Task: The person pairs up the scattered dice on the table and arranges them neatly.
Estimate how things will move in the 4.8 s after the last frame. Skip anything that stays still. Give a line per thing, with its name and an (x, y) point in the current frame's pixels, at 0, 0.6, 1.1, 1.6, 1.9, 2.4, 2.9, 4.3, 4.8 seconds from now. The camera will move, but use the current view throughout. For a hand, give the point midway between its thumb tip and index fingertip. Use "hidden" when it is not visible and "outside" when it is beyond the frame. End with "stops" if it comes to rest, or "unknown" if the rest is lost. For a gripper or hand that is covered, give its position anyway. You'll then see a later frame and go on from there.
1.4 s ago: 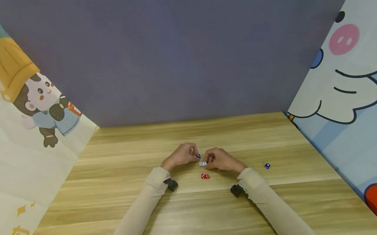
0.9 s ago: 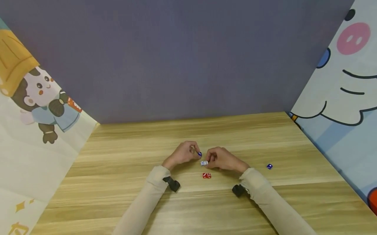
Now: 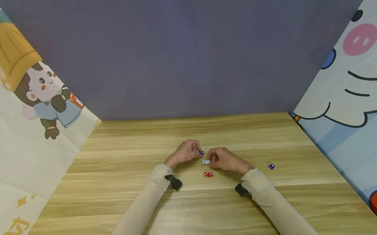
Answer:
blue die: (272, 166) (272, 166) (272, 166) (272, 166) (272, 166) (274, 169) (271, 167) (271, 167) (258, 165)
right hand: (210, 165) (231, 164) (251, 163) (266, 165) (272, 168) (278, 173) (273, 171) (273, 172) (261, 169)

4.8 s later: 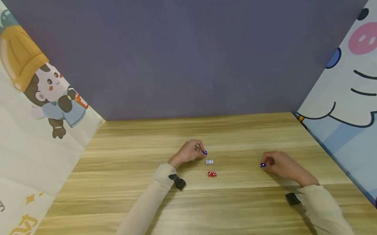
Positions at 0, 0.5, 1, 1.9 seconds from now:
blue die: (263, 165) (234, 152) (213, 150) hidden
right hand: (265, 169) (236, 156) (215, 154) unknown

